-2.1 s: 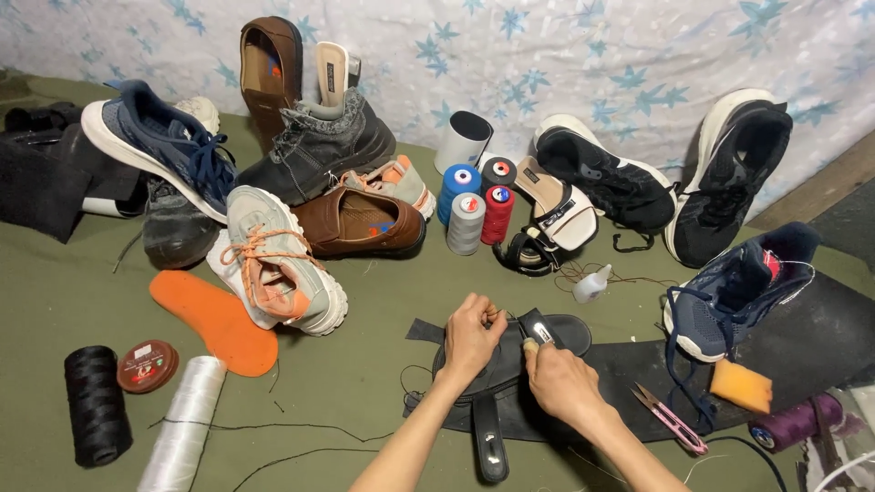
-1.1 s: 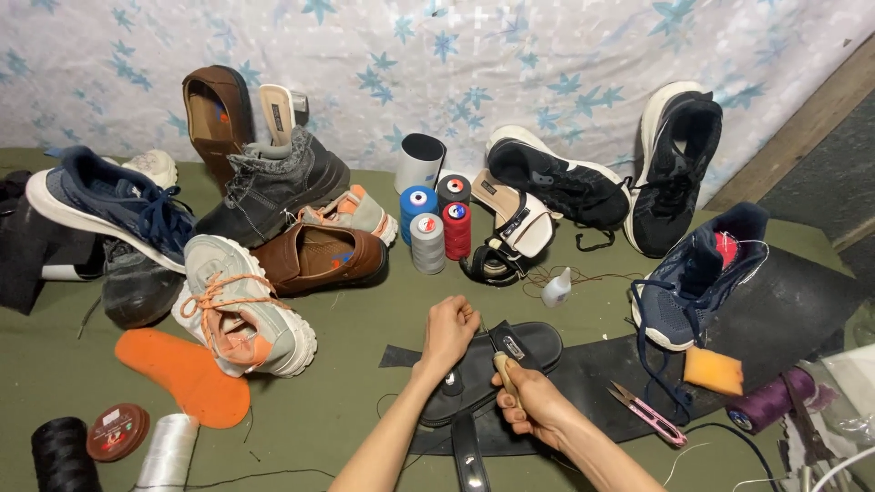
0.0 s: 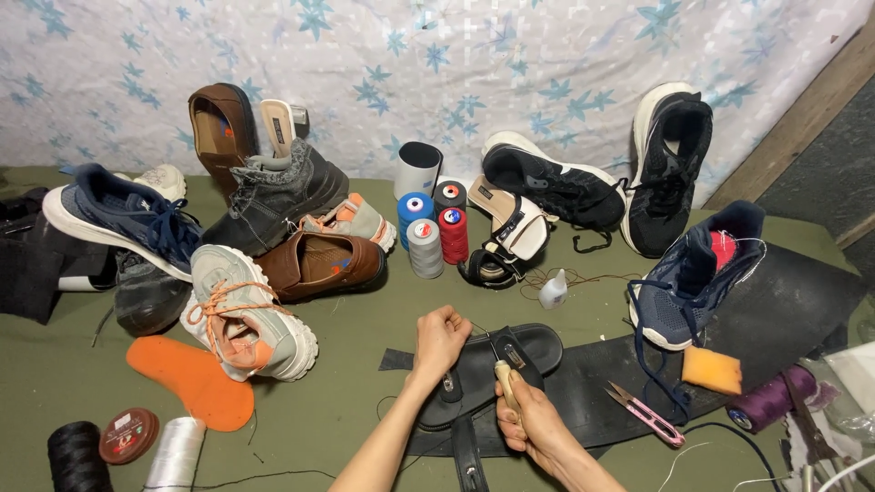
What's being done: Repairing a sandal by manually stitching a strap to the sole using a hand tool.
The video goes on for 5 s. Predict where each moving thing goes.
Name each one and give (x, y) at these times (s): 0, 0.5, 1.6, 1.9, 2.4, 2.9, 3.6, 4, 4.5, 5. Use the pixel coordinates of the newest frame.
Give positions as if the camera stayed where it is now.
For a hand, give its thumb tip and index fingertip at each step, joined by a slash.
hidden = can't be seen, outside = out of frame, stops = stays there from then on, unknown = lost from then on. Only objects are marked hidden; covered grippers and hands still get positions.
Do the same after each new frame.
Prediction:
wooden-handled stitching awl: (503, 370) (499, 368) (496, 364) (495, 364) (496, 368) (499, 369) (506, 386) (512, 393) stops
dark stitching thread: (479, 328) (481, 328) (479, 332) (480, 331) (480, 332) (481, 333) (478, 337) (477, 341) (491, 338) (495, 344)
left hand: (464, 325)/(455, 335) (466, 323)/(455, 332) (468, 326)/(461, 335) (468, 326)/(460, 333) (469, 327)/(459, 334) (471, 327)/(462, 334) (465, 333)/(451, 337) (463, 337)/(463, 325) (469, 330)/(486, 342) (478, 345)/(494, 346)
right hand: (513, 372)/(496, 394) (496, 375)/(495, 399) (499, 366)/(500, 410) (498, 367)/(494, 408) (492, 365)/(509, 424) (493, 375)/(506, 419) (508, 402)/(492, 423) (514, 407)/(496, 402) (514, 407)/(495, 403) (508, 409)/(504, 400)

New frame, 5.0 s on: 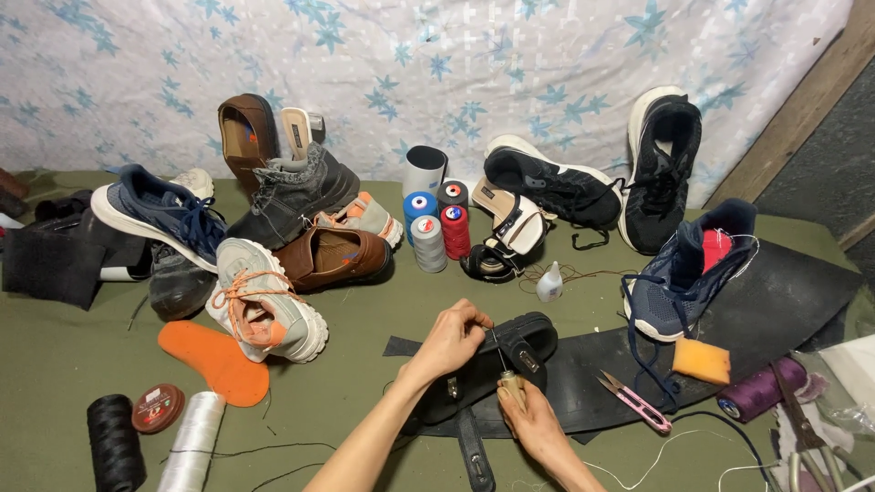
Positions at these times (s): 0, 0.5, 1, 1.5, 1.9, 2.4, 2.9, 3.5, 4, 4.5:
dark stitching thread: (491, 328) (493, 329) (491, 328) (490, 326) (486, 321) (482, 318) (484, 318) (479, 315) (435, 325) (483, 324)
left hand: (474, 329)/(490, 330) (497, 367)/(491, 327) (485, 358)/(488, 330) (483, 360)/(488, 328) (484, 355)/(482, 321) (481, 352)/(479, 317) (481, 351)/(477, 316) (471, 307)/(470, 307) (427, 305)/(432, 293) (478, 325)/(476, 325)
right hand: (502, 390)/(501, 384) (503, 389)/(493, 397) (501, 388)/(494, 404) (508, 402)/(507, 402) (503, 402)/(503, 400) (501, 397)/(504, 394) (503, 398)/(501, 396) (503, 392)/(495, 404) stops

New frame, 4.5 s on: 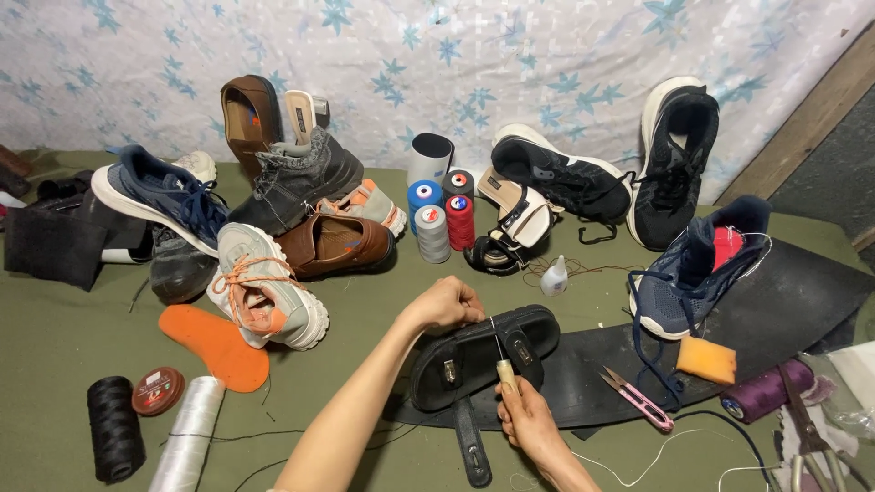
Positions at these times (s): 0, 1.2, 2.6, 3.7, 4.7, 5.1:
wooden-handled stitching awl: (505, 369) (507, 371) (496, 349) (487, 343) (500, 366) (498, 363)
left hand: (481, 318)/(480, 318) (483, 327)/(480, 325) (475, 304)/(470, 310) (466, 310)/(462, 316) (467, 312)/(463, 321) (480, 303)/(472, 308)
right hand: (504, 383)/(495, 394) (504, 385)/(496, 399) (500, 349)/(490, 368) (492, 338)/(484, 368) (501, 374)/(494, 400) (498, 369)/(480, 364)

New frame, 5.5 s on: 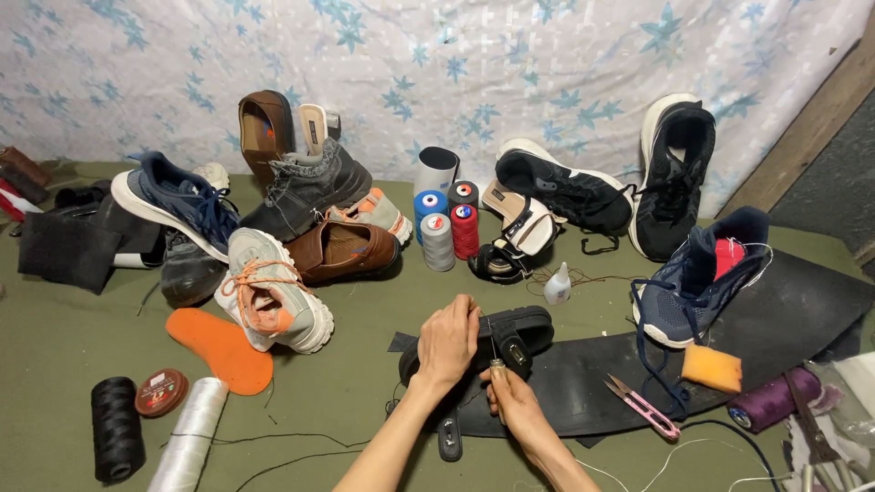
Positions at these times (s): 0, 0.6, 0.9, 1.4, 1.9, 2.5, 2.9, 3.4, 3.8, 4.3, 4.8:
right hand: (496, 370)/(479, 381) (498, 371)/(487, 387) (497, 373)/(490, 389) (495, 368)/(490, 384) (495, 379)/(499, 389) (496, 377)/(511, 387) (500, 366)/(489, 383) (506, 368)/(494, 384) (494, 383)/(499, 397) (491, 379)/(489, 401) (485, 379)/(480, 389)

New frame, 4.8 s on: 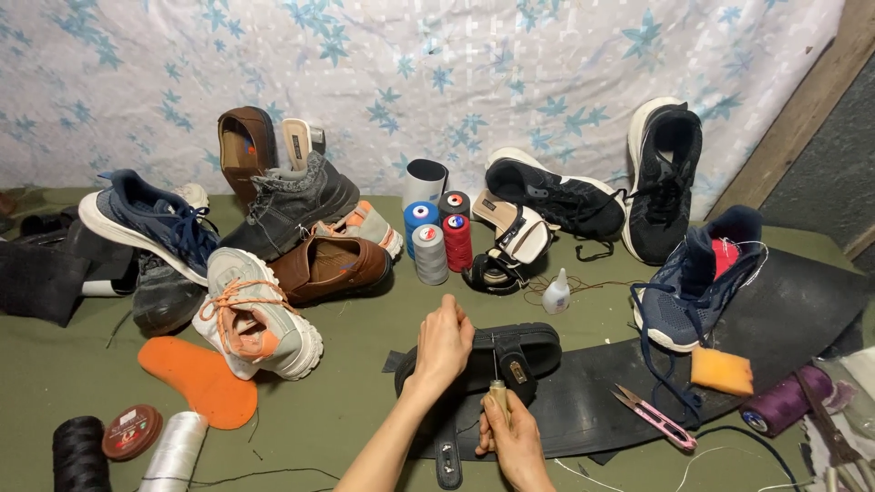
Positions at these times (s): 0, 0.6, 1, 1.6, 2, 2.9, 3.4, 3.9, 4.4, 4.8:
left hand: (462, 321)/(457, 322) (461, 323)/(486, 329) (463, 320)/(483, 333) (487, 339)/(485, 331) (490, 336)/(482, 332) (484, 334)/(492, 331) stops
right hand: (486, 398)/(481, 409) (487, 400)/(481, 411) (486, 400)/(480, 412) (484, 400)/(479, 413) (485, 399)/(478, 412) (487, 400)/(481, 416) (487, 401)/(483, 417) (491, 407)/(491, 421) (499, 412)/(510, 419) (506, 411)/(518, 412)

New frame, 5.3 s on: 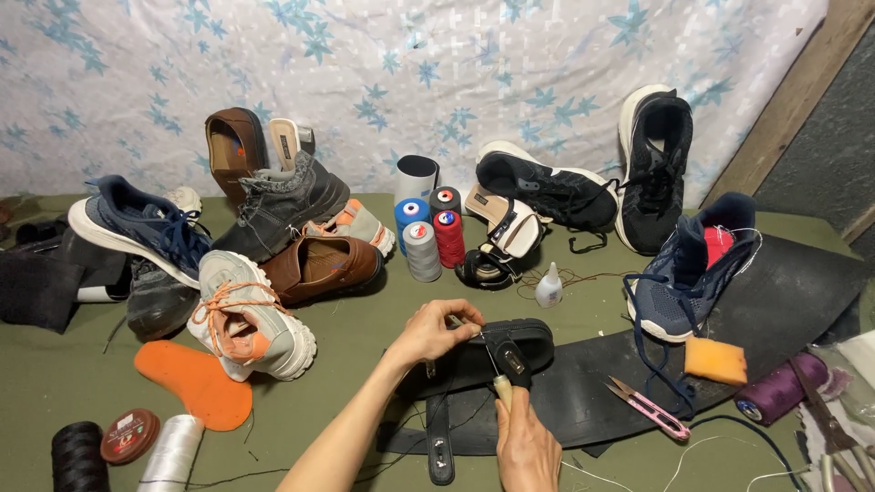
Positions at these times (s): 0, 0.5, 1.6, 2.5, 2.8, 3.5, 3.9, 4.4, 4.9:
right hand: (497, 405)/(508, 398) (504, 403)/(513, 389) (502, 376)/(487, 401) (505, 389)/(500, 409) (509, 396)/(519, 403) (509, 394)/(521, 409) (505, 390)/(500, 409) (506, 400)/(518, 409) (504, 398)/(515, 401)

